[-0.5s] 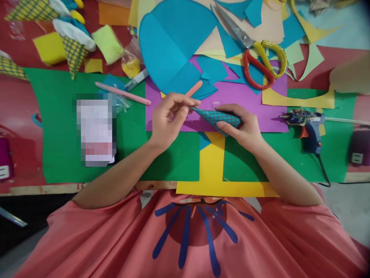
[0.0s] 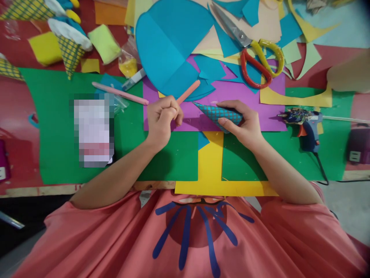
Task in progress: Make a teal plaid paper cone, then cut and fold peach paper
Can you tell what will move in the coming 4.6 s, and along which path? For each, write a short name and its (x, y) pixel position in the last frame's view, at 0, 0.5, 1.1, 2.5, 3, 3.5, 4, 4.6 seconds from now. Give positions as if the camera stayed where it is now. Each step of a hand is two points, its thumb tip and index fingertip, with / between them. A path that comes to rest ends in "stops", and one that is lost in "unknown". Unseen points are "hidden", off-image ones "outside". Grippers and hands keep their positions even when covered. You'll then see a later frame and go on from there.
left hand: (178, 99)/(177, 120) (202, 115)/(204, 111) (200, 113)/(203, 110) (200, 113)/(203, 110) (200, 115)/(202, 112) (206, 124)/(207, 114) (201, 117)/(204, 112) (196, 112)/(199, 108)
right hand: (216, 120)/(214, 106) (214, 125)/(211, 112) (215, 122)/(212, 111) (216, 122)/(214, 112) (218, 120)/(216, 111) (216, 123)/(214, 113) (218, 119)/(214, 110) (222, 115)/(218, 106)

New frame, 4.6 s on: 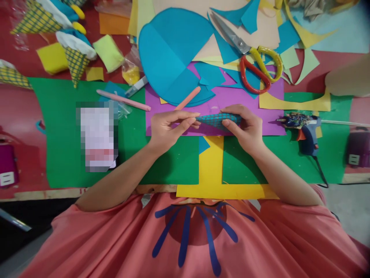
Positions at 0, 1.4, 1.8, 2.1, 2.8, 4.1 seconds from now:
teal plaid paper cone: (219, 120) (222, 122) (221, 123) (220, 126) (221, 127) (228, 130)
left hand: (196, 118)/(199, 115) (193, 118)/(193, 120) (183, 110)/(184, 124) (199, 123)/(201, 118) (194, 115)/(196, 113) (201, 123)/(201, 121)
right hand: (222, 121)/(218, 112) (227, 112)/(223, 114) (226, 116)/(221, 113) (224, 118)/(219, 117) (238, 120)/(222, 110) (224, 123)/(220, 119)

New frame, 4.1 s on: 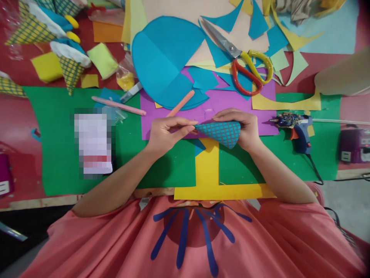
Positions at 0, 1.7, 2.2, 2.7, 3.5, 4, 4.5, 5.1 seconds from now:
teal plaid paper cone: (222, 132) (190, 127) (188, 118) (171, 101) (157, 117) stops
peach paper roll: (343, 75) (343, 75) (343, 75) (269, 114) (235, 135) (251, 129) (247, 141) (245, 133)
orange pen: (181, 104) (181, 104) (181, 104) (165, 86) (157, 87) stops
left hand: (196, 126)/(195, 124) (194, 130)/(192, 127) (189, 128)/(189, 113) (175, 110)/(167, 87) (206, 142)/(221, 122) (198, 128)/(195, 122) (142, 111)/(145, 125) (183, 144)/(180, 150)
right hand: (217, 125)/(213, 122) (291, 80)/(277, 80) unknown

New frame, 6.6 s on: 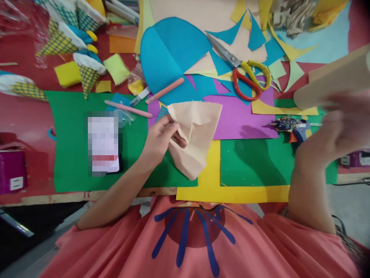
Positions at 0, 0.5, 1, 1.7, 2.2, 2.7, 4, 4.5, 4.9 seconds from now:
peach paper sheet: (194, 135) (209, 134) (207, 155) (193, 161) (183, 154) (176, 163) (210, 136) stops
peach paper sheet: hidden hidden hidden hidden (229, 158) (250, 110) (201, 60) stops
left hand: (179, 123)/(179, 125) (190, 135)/(190, 136) (188, 159)/(196, 149) (196, 144)/(188, 153) (177, 135)/(171, 145) (169, 144)/(165, 153) (206, 153)/(210, 131) (198, 154)/(199, 126) (201, 167)/(208, 146)

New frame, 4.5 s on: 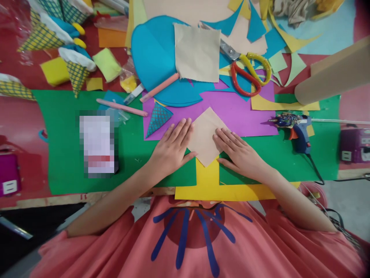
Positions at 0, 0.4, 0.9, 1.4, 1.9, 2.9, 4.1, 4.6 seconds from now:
peach paper sheet: (207, 137) (208, 134) (208, 134) (205, 139) (205, 134) (204, 132) (203, 124) (204, 126)
left hand: (196, 152)/(196, 124) (199, 166)/(207, 145) (201, 153)/(201, 150) (192, 151)/(194, 151) (187, 139)/(182, 146) (183, 136)/(180, 145) (193, 140)/(207, 131) (203, 145)/(208, 140)
right hand: (217, 160)/(212, 135) (218, 155)/(210, 149) (219, 155)/(211, 149) (220, 155)/(213, 150) (222, 142)/(222, 143) (224, 132)/(229, 136) (200, 160)/(204, 130) (206, 157)/(210, 131)

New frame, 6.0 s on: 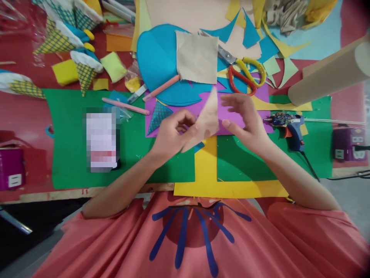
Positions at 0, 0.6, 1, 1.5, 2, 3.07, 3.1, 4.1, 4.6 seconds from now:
peach paper sheet: (205, 122) (201, 132) (203, 131) (202, 126) stops
left hand: (198, 123)/(194, 128) (191, 136)/(196, 129) (195, 141)/(201, 136) (199, 147)/(199, 137) (194, 136)/(197, 136) (196, 136)/(196, 139) (196, 136)/(195, 139) (193, 130)/(188, 139) (192, 131)/(188, 135)
right hand: (219, 122)/(218, 104) (211, 130)/(209, 120) (214, 127)/(212, 124) (202, 149)/(201, 149) (205, 143)/(203, 140) (216, 138)/(217, 138) (215, 138)/(217, 138) (216, 132)/(218, 134) (215, 130)/(218, 132)

